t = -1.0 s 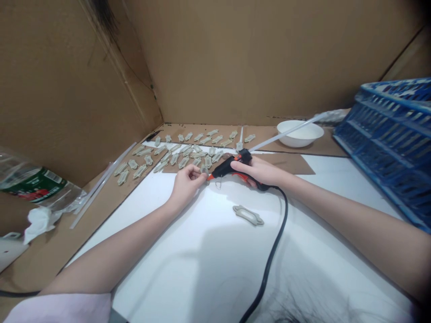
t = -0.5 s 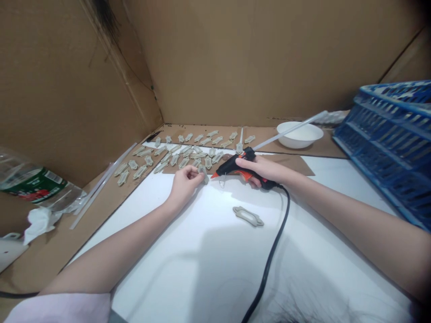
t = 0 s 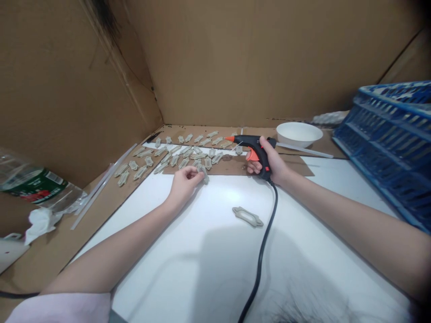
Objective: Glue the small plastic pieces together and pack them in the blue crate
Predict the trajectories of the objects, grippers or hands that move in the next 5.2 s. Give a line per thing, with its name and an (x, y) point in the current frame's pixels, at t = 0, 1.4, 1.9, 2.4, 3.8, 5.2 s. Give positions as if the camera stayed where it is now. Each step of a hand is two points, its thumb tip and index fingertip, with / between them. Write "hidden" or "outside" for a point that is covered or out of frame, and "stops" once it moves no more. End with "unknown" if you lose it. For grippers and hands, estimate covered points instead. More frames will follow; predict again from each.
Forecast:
black and orange hot glue gun: (255, 149) (255, 147) (265, 143) (266, 142) (251, 153) (231, 186)
small pale green plastic frame piece: (203, 175) (203, 172) (188, 142) (198, 129) stops
small pale green plastic frame piece: (247, 217) (247, 217) (247, 217) (247, 217) (193, 170) (204, 176)
left hand: (205, 174)/(201, 177) (205, 172)/(201, 176) (192, 144)/(187, 148) (203, 128)/(197, 125) (197, 168)/(191, 170) (209, 177)/(206, 169)
right hand: (262, 136)/(251, 158) (257, 138)/(246, 150) (261, 141)/(253, 150) (262, 141)/(254, 149) (246, 160)/(251, 166) (237, 188)/(238, 186)

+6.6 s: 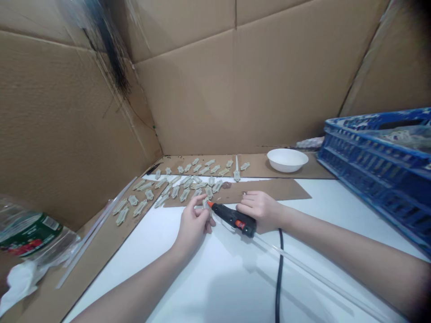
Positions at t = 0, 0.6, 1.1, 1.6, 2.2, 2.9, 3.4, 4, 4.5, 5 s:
black and orange hot glue gun: (236, 219) (237, 219) (237, 219) (237, 194) stops
small pale green plastic frame piece: (207, 208) (207, 208) (207, 208) (198, 198) (202, 199) (209, 202) stops
left hand: (208, 212)/(208, 196) (209, 212)/(208, 196) (210, 211)/(208, 196) (203, 203)/(196, 191) (205, 202)/(202, 203) (211, 207)/(208, 209) stops
right hand: (239, 224)/(244, 217) (241, 223)/(247, 218) (241, 222)/(247, 218) (236, 204)/(242, 206) (239, 193)/(239, 201) (239, 194)/(244, 206) (238, 196)/(246, 212) (237, 196)/(247, 209) stops

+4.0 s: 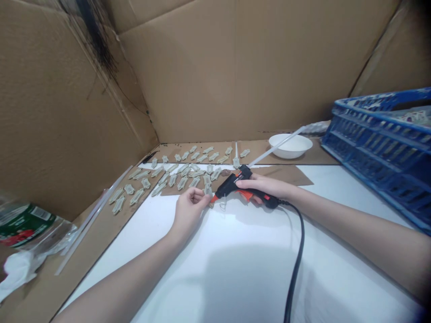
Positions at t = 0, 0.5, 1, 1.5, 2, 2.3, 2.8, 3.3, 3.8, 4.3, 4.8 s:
black and orange hot glue gun: (238, 183) (238, 182) (238, 183) (246, 172) (249, 165) (249, 167) (247, 165) (248, 168) (249, 168) (249, 162) (252, 162)
small pale green plastic frame piece: (208, 191) (208, 191) (208, 191) (200, 187) (199, 188) (198, 188) (199, 188) (199, 187) (200, 187) (172, 176) (184, 180)
left hand: (211, 195)/(205, 199) (211, 195)/(205, 198) (210, 195)/(205, 198) (201, 189)/(198, 191) (199, 187)/(196, 190) (199, 187)/(196, 189) (199, 187)/(196, 189) (201, 188)/(198, 190) (200, 188)/(198, 190) (178, 178)/(175, 178) (184, 180)/(180, 181)
right hand: (236, 184)/(246, 197) (235, 183)/(248, 194) (236, 184)/(249, 195) (246, 163)/(239, 184) (246, 180)/(243, 176) (256, 193)/(246, 181) (251, 195)/(244, 184) (251, 166)/(245, 178) (251, 165)/(244, 177) (248, 157)/(253, 174) (242, 160)/(254, 173)

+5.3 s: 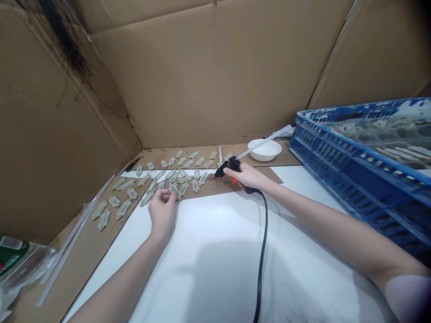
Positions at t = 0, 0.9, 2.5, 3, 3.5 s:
black and orange hot glue gun: (232, 169) (253, 154) (294, 160) stops
small pale green plastic frame piece: (174, 191) (175, 189) (153, 157) (159, 155) hidden
left hand: (176, 192)/(172, 193) (176, 190)/(173, 190) (154, 156)/(151, 158) (159, 152)/(154, 153) (178, 106)/(174, 109)
right hand: (224, 169)/(237, 181) (245, 156)/(247, 161) (287, 162)/(292, 164) (286, 166)/(292, 161) (288, 168)/(297, 166)

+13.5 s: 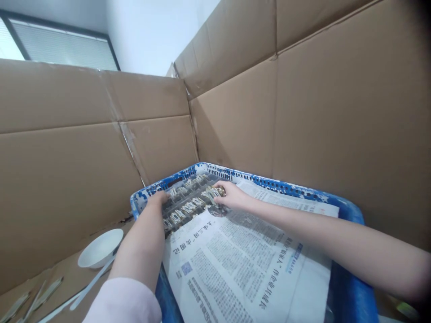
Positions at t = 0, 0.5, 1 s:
right hand: (216, 199)/(213, 190) (215, 207)/(210, 196) (211, 210)/(205, 201)

